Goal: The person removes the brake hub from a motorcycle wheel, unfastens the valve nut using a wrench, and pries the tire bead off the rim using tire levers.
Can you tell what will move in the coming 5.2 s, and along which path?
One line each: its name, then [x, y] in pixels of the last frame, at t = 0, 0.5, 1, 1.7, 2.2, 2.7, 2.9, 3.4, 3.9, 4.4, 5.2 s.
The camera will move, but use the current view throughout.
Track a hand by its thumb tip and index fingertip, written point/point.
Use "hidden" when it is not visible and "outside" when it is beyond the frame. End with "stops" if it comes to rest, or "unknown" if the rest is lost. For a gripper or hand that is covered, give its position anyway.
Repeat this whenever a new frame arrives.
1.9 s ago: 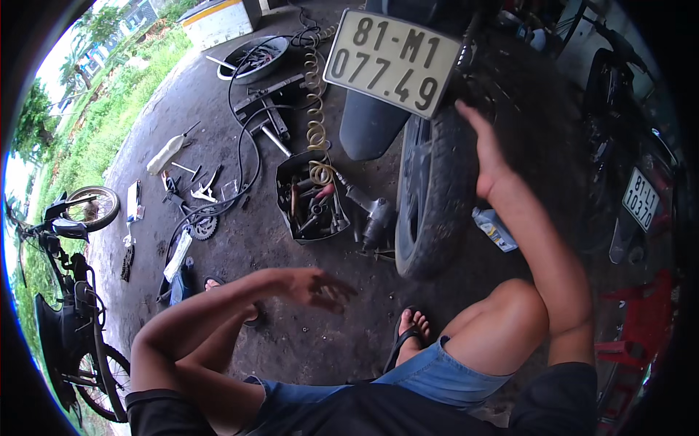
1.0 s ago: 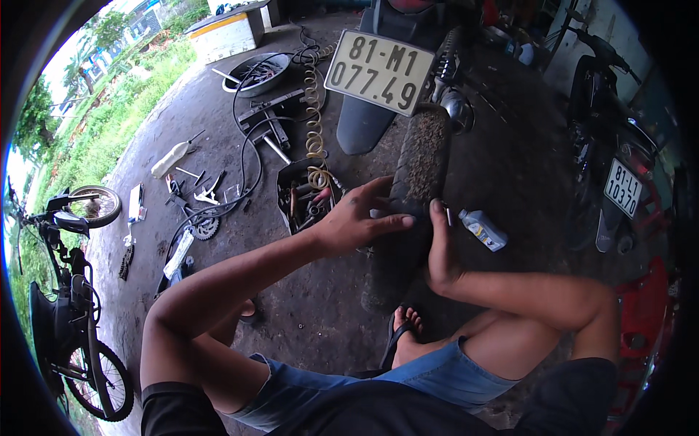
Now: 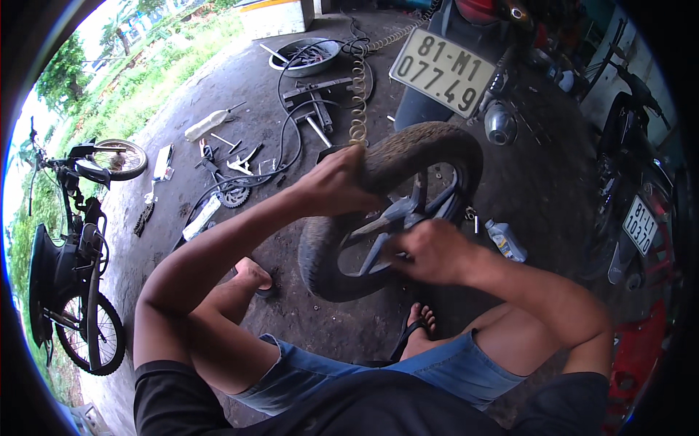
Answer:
motorcycle wheel with tire: [391, 211] [349, 220] [318, 206] [252, 203] [279, 240] [256, 241] stops
gray metal brake hub plate: hidden hidden hidden [200, 234] [200, 234] [200, 234] [200, 234] [216, 246] [236, 230] [234, 232] [245, 237]
left hand: [376, 205]/[363, 163] [278, 236]/[275, 188] [241, 223]/[242, 195] [191, 209]/[175, 202] [216, 263]/[209, 270] [219, 277]/[211, 262] [225, 286]/[218, 272] [232, 254]/[227, 253] [243, 237]/[238, 256] [272, 249]/[237, 251] [243, 243]/[250, 253]
right hand: [389, 261]/[391, 239] [429, 196]/[411, 151] [409, 193]/[408, 156] [266, 167]/[305, 138] [321, 230]/[336, 240] [296, 255]/[303, 265] [300, 277]/[312, 282] [311, 224]/[315, 209] [342, 255]/[341, 243] [337, 248]/[336, 238] [352, 242]/[353, 231]

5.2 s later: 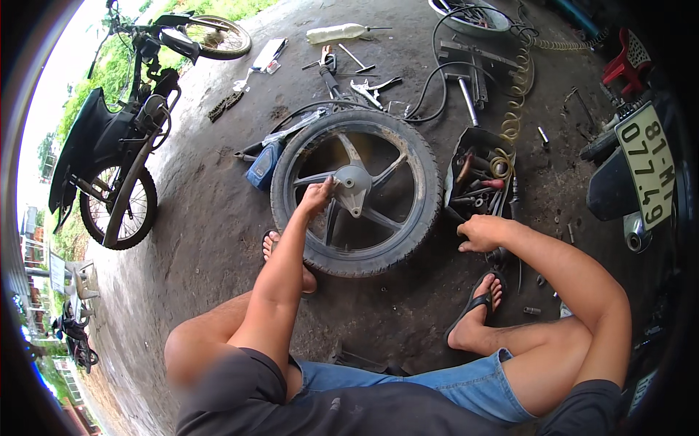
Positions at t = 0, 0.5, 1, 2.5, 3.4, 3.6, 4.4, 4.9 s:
gray metal brake hub plate: [351, 186] [350, 182] [442, 126] [551, 230] stops
pair of curved tire levers: [495, 278] [495, 278] [495, 278] [495, 278] [522, 258] [452, 237] [437, 264] [430, 256]
left hand: [335, 181]/[336, 194] [324, 177]/[330, 190] [399, 124]/[410, 145] [408, 228]/[406, 228] [343, 244]/[330, 245] [352, 243]/[342, 246] [370, 234]/[369, 237] [375, 236]/[368, 239]
right hand: [461, 250]/[465, 237] [453, 241]/[457, 228] [452, 166]/[444, 179] [510, 262]/[517, 261] [519, 257]/[515, 259] [461, 249]/[460, 254] [425, 259]/[424, 262] [431, 254]/[433, 253]

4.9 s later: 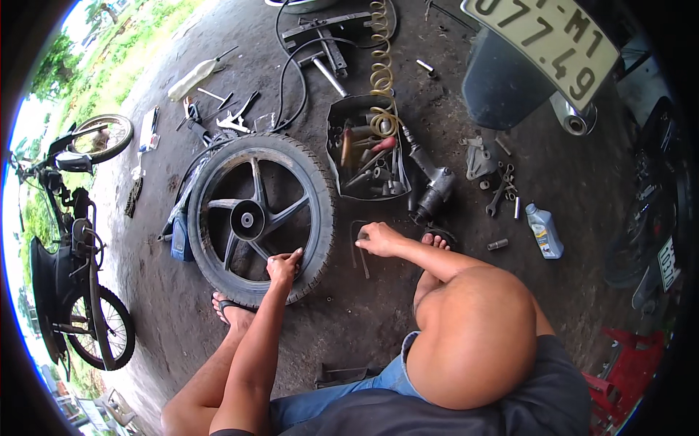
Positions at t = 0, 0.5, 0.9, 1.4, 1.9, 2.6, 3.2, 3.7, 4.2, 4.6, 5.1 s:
pair of curved tire levers: [359, 246] [344, 253] stops
small silver wrench: hidden hidden hidden hidden hidden [386, 144] [307, 197] [303, 235] [318, 239] [304, 269] [317, 238]
left hand: [301, 251]/[298, 256] [308, 247]/[304, 255] [308, 247]/[305, 252] [305, 247]/[305, 247] [309, 243]/[310, 244] [299, 253]/[299, 246] [314, 243]/[313, 245] [288, 240]/[296, 238] [311, 246]/[310, 244] stops
right hand: [359, 244]/[363, 241] [408, 197]/[412, 188] [386, 165]/[390, 163] [392, 159]/[398, 153] [401, 157]/[406, 154] [371, 133]/[363, 140] [293, 204]/[306, 207] [296, 232]/[299, 236] [317, 226]/[318, 234] [300, 262]/[303, 259] [308, 236]/[311, 239]

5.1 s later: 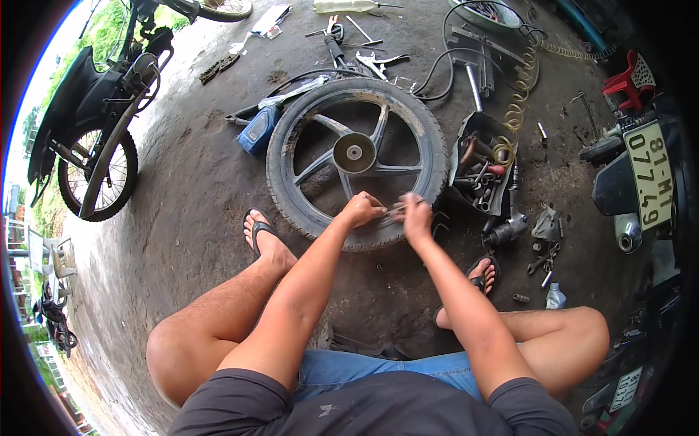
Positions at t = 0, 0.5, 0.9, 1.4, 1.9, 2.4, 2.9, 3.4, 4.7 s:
small silver wrench: [401, 208] [403, 208] [402, 207] [392, 208] [364, 227] [362, 231] [396, 213] [402, 209] [400, 207]
right hand: [395, 201]/[392, 206] [408, 197]/[399, 202] [409, 194]/[400, 200] [398, 199]/[390, 202] [368, 218]/[372, 217] [374, 218]/[376, 215] [392, 207]/[390, 208] [410, 195]/[401, 204] [408, 195]/[399, 200]

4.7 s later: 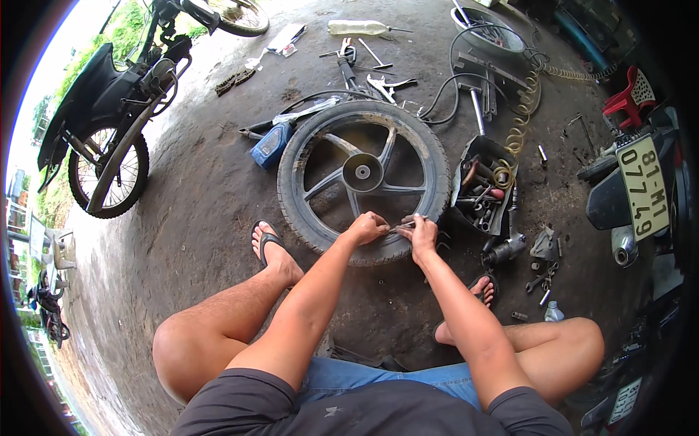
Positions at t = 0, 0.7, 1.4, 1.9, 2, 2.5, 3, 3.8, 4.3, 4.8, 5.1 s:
small silver wrench: [405, 226] [370, 247] [393, 232] [414, 211] [422, 210] [423, 214] [426, 214] [427, 215] [427, 220] [415, 209] [416, 209]
right hand: [413, 215]/[405, 220] [371, 241]/[376, 237] [387, 234]/[390, 231] [433, 207]/[419, 208] [443, 203]/[429, 205] [445, 202]/[432, 206] [445, 203]/[433, 206] [446, 203]/[433, 206] [447, 201]/[432, 206] [410, 211]/[417, 215] [413, 211]/[420, 214]

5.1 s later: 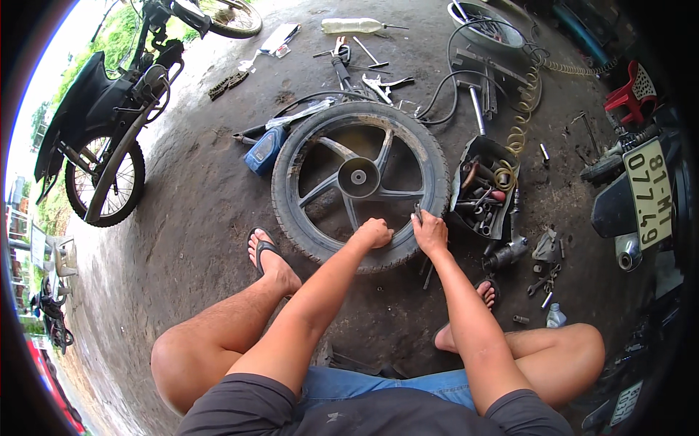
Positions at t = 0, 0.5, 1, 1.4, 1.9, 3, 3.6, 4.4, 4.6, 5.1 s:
small valve nut: [390, 237] [388, 236] [389, 237] [390, 236] [388, 235] [390, 236] [376, 233] [389, 234] stops

